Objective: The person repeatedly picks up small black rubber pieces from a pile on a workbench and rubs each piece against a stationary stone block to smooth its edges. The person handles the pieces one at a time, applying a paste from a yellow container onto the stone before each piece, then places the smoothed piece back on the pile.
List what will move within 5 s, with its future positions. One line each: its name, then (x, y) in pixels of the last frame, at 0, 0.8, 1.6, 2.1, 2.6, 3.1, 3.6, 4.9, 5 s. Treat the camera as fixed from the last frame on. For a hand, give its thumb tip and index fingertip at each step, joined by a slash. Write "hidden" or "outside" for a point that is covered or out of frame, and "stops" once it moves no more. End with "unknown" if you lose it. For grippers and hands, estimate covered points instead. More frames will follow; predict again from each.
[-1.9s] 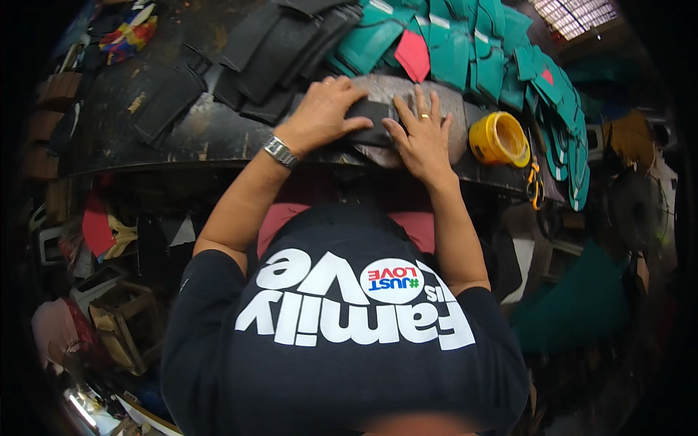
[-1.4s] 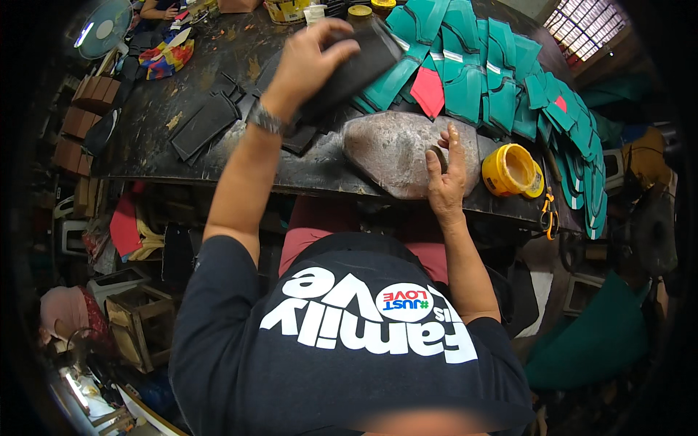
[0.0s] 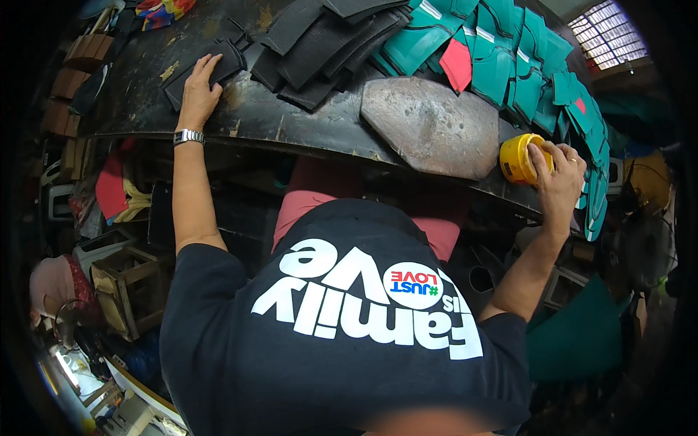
black rubber piece: (203, 74) (379, 99) (382, 99) (383, 100) (384, 101) (384, 100) (383, 100) (388, 111) (386, 110)
left hand: (215, 81)/(219, 54) (378, 119)/(411, 107) (407, 132)/(414, 112) (404, 128)/(412, 110) (403, 125)/(410, 110) stops
right hand: (529, 148)/(543, 142) (540, 158)/(551, 173) (419, 133)/(429, 110) (422, 148)/(425, 123) (413, 158)/(421, 131) (405, 168)/(411, 142) (414, 124)/(434, 99) (506, 161)/(511, 168) (476, 153)/(478, 150)

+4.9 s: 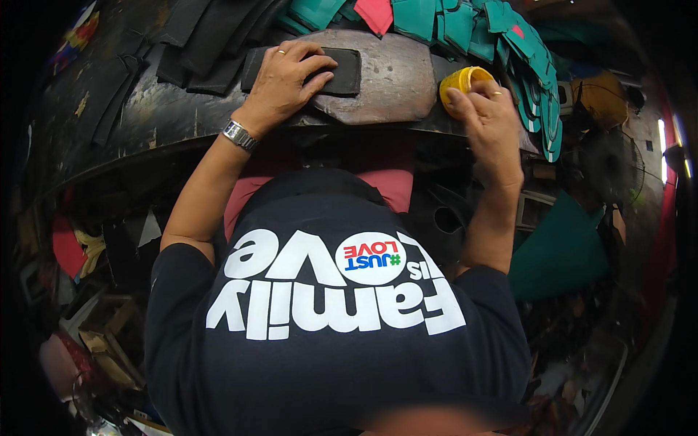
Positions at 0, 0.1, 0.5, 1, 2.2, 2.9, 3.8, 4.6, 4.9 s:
black rubber piece: (303, 71) (302, 70) (303, 73) (301, 72) (303, 72) (297, 77) outside outside outside
black rubber piece: (107, 93) (107, 93) (107, 93) (107, 93) (107, 93) (107, 93) (107, 93) (124, 88) (101, 81)
left hand: (328, 77)/(331, 63) (328, 77)/(330, 64) (327, 76)/(331, 62) (327, 75)/(330, 61) (326, 74)/(320, 47) (328, 59)/(321, 49) outside (132, 81)/(117, 66) (102, 76)/(96, 65)
right hand: (447, 95)/(454, 101) (413, 93)/(414, 90) (354, 75)/(353, 53) (357, 123)/(354, 98) (380, 84)/(377, 68) (398, 65)/(407, 44) (397, 67)/(404, 46) (425, 70)/(430, 51) (465, 99)/(478, 87)

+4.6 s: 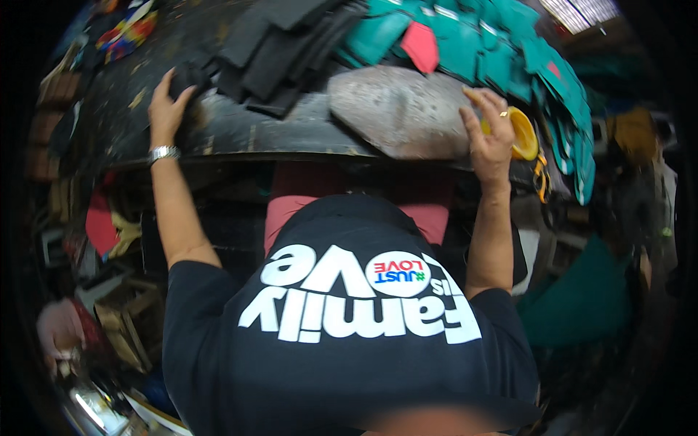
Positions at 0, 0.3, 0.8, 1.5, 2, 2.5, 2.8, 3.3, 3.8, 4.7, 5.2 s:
black rubber piece: (183, 93) (162, 83) (343, 103) (341, 107) (341, 107) (342, 108) (340, 107) (340, 106) (344, 106) (358, 109) (355, 110)
left hand: (189, 87)/(175, 70) (161, 76)/(156, 65) (381, 125)/(394, 104) (381, 119)/(379, 87) (374, 118)/(375, 96) (374, 119)/(375, 95) (374, 117)/(376, 94) (375, 118)/(375, 95) (371, 109)/(373, 87) (389, 134)/(388, 116) (388, 125)/(388, 108)
right hand: (466, 110)/(471, 92) (501, 140)/(514, 128) (510, 131)/(526, 132) (391, 117)/(392, 94) (394, 134)/(393, 111) (406, 143)/(395, 127) (407, 113)/(397, 101) (383, 115)/(392, 85) (409, 167)/(409, 146) (506, 143)/(519, 146) (402, 126)/(407, 101)

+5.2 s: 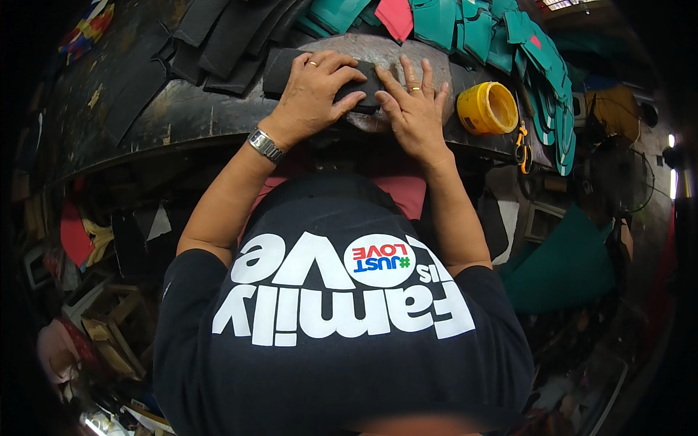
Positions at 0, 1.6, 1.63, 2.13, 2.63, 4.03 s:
left hand: (359, 97)/(359, 78) (359, 97)/(359, 77) (359, 97)/(359, 77) (349, 80)/(354, 56) (348, 58)/(344, 41) (156, 81)/(153, 75)
right hand: (375, 96)/(379, 70) (376, 109)/(379, 77) (375, 114)/(378, 81) (393, 118)/(391, 97) (429, 67)/(441, 48) (508, 93)/(513, 83)

